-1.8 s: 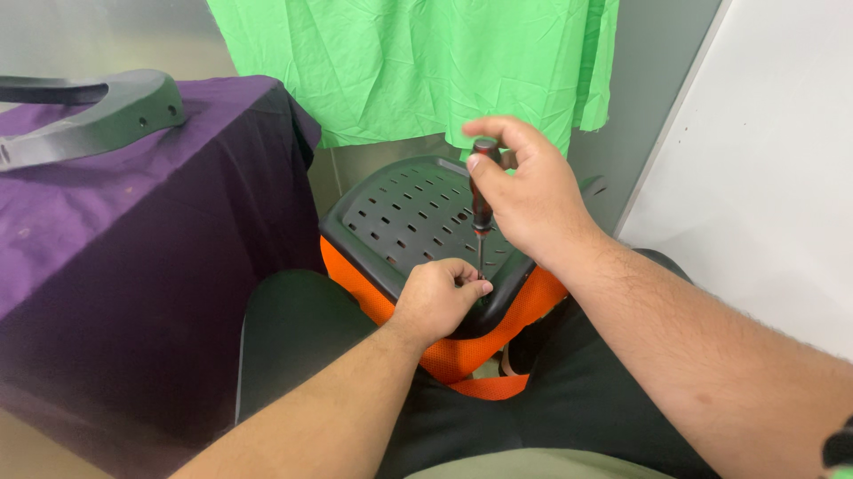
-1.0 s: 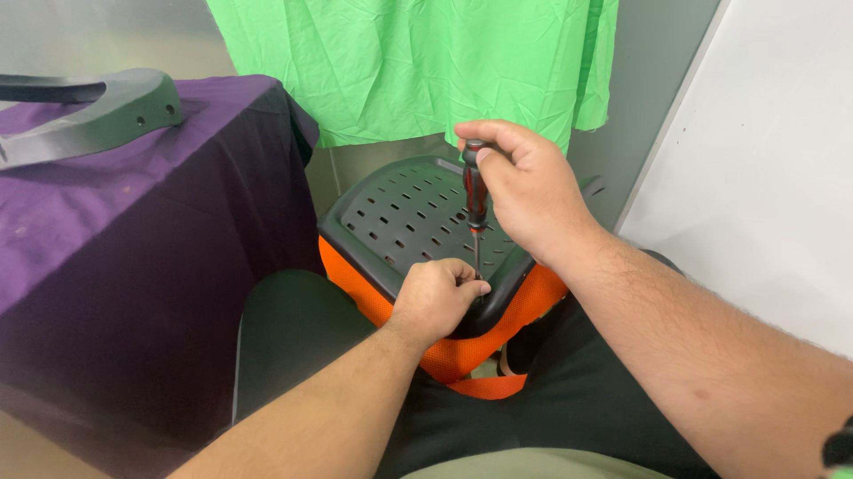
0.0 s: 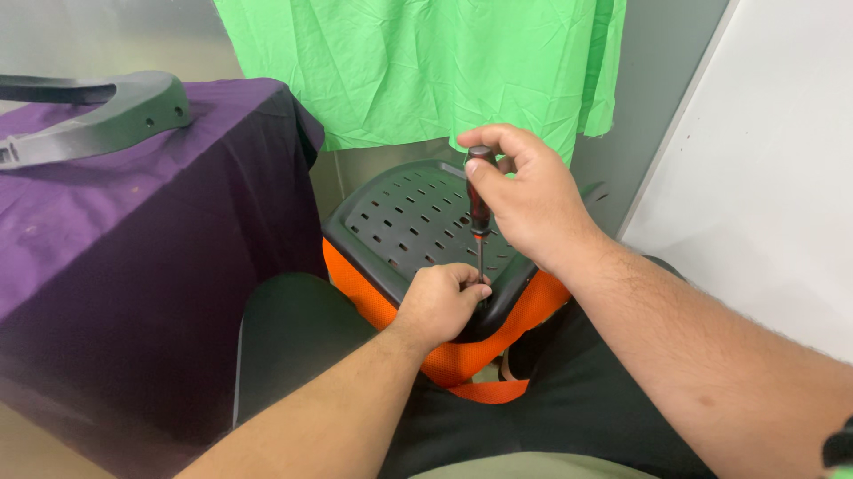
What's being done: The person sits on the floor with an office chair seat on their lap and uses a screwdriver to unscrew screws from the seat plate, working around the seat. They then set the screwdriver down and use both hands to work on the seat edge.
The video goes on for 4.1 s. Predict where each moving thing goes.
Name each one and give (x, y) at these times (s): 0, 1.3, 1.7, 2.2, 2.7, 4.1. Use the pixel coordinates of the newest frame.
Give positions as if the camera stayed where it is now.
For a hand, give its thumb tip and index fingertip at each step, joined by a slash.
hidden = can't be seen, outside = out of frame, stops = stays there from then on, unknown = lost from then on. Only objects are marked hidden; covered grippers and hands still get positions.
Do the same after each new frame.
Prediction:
red and black screwdriver: (480, 210) (483, 207) (485, 208) (480, 206) (477, 205) (499, 257)
left hand: (489, 288)/(483, 285) (490, 286)/(489, 279) (487, 287)/(485, 281) (483, 291)/(471, 291) (485, 285)/(467, 289) (448, 317)/(437, 295)
right hand: (475, 168)/(462, 149) (475, 162)/(470, 143) (478, 162)/(472, 145) (487, 153)/(466, 134) (480, 162)/(461, 135) (509, 233)/(516, 217)

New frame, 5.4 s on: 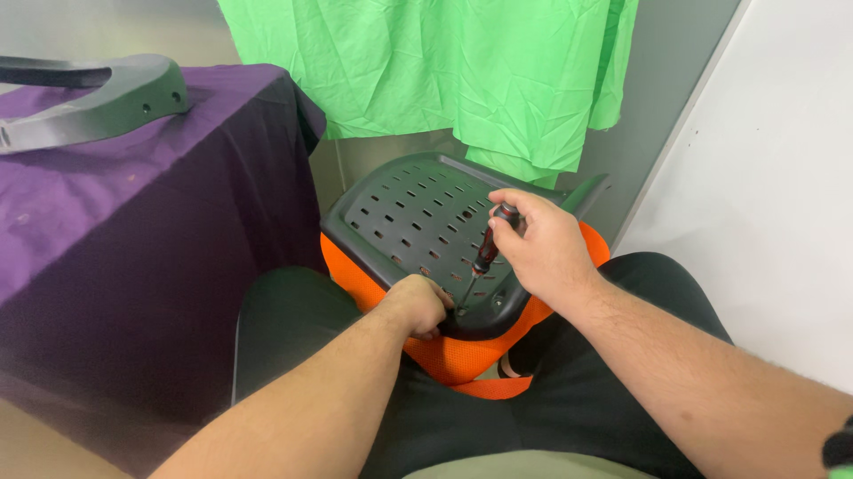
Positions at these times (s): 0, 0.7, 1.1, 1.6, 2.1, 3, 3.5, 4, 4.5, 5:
red and black screwdriver: (488, 249) (487, 249) (472, 253) (463, 257) (471, 251) (473, 243) stops
left hand: (433, 326)/(452, 308) (444, 319)/(454, 309) (451, 322)/(461, 311) (467, 304)/(468, 308) (476, 281)/(479, 271) (479, 260)/(482, 256) (478, 260)/(482, 256) (483, 264)/(478, 257) (476, 263)/(485, 252) (473, 261)/(481, 252)
right hand: (495, 223)/(492, 202) (489, 221)/(489, 195) (464, 235)/(458, 203) (467, 243)/(440, 205) (468, 220)/(453, 205) (470, 200)/(464, 197) (471, 196)/(464, 200) (481, 198)/(473, 195) (491, 196)/(478, 189) (488, 194)/(477, 193)

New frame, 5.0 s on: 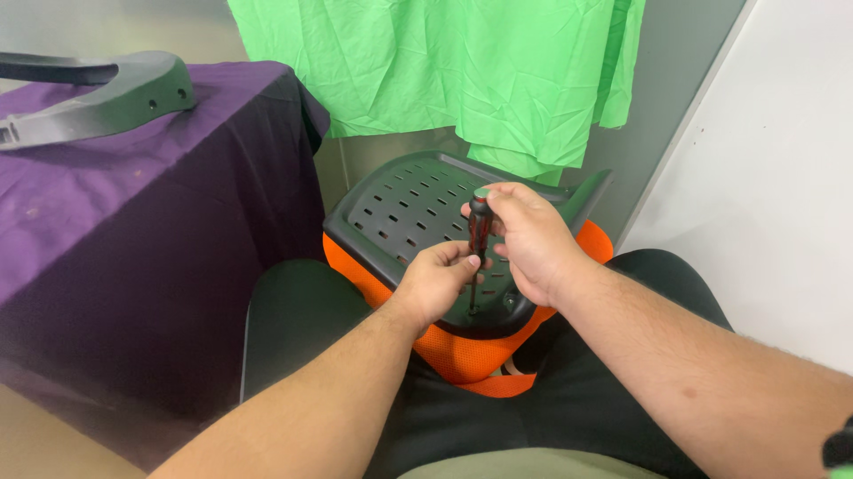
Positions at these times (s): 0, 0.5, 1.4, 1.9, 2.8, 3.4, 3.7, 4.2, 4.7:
right hand: (493, 194)/(482, 193) (494, 192)/(483, 195) (493, 194)/(482, 195) (498, 193)/(486, 197) (516, 257)/(528, 249) (525, 262)/(534, 242) (527, 261)/(534, 245) (535, 257)/(545, 240) (519, 248)/(515, 220)

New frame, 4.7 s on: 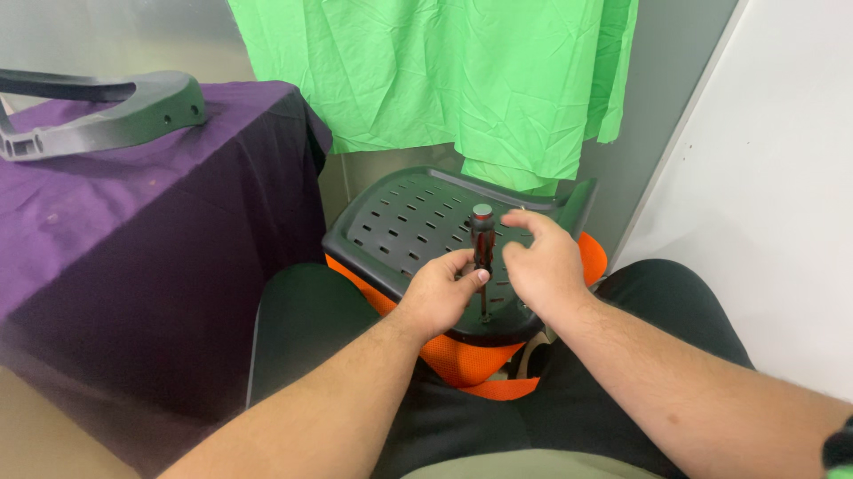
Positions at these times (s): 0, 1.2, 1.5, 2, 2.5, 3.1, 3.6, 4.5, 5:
right hand: (518, 257)/(514, 230) (488, 216)/(479, 205) (497, 211)/(479, 200) (488, 210)/(487, 189) (501, 202)/(491, 196) (485, 206)/(478, 203) (486, 203)/(478, 199) (499, 201)/(482, 198) (499, 206)/(487, 198)

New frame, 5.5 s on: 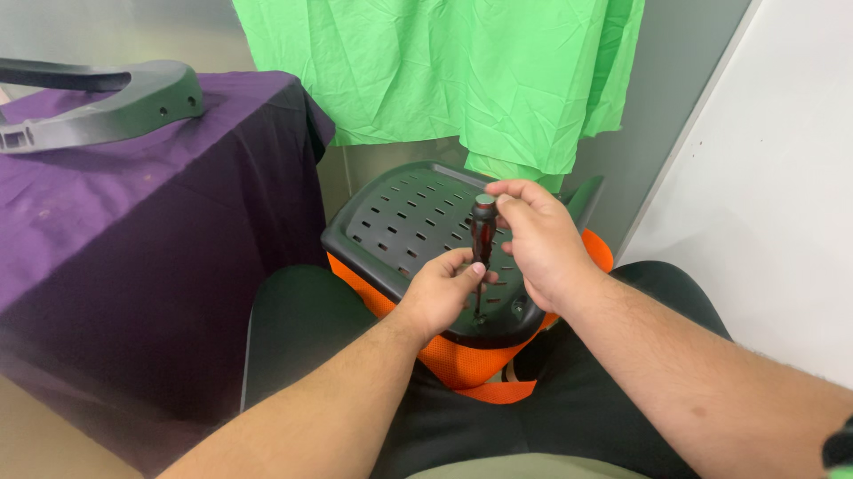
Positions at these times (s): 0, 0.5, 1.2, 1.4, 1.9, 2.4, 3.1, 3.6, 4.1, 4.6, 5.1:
red and black screwdriver: (482, 243) (486, 243) (482, 244) (485, 245) (482, 245) (478, 243) (473, 262) (420, 252) (394, 245) (407, 242) (408, 241)
left hand: (481, 268)/(490, 261) (481, 268)/(488, 257) (485, 266)/(492, 255) (487, 275)/(481, 261) (485, 275)/(479, 263) (488, 272)/(483, 263) (478, 283)/(473, 266) (445, 260)/(441, 252) (416, 247)/(411, 240) (430, 249)/(428, 245) (430, 249)/(428, 247)
right hand: (502, 201)/(486, 194) (502, 199)/(487, 188) (488, 202)/(478, 188) (481, 193)/(469, 186) (479, 199)/(468, 190) (477, 199)/(467, 190) (479, 222)/(465, 212) (479, 271)/(466, 267) (465, 312)/(455, 302) (470, 315)/(455, 304) (473, 316)/(463, 304)

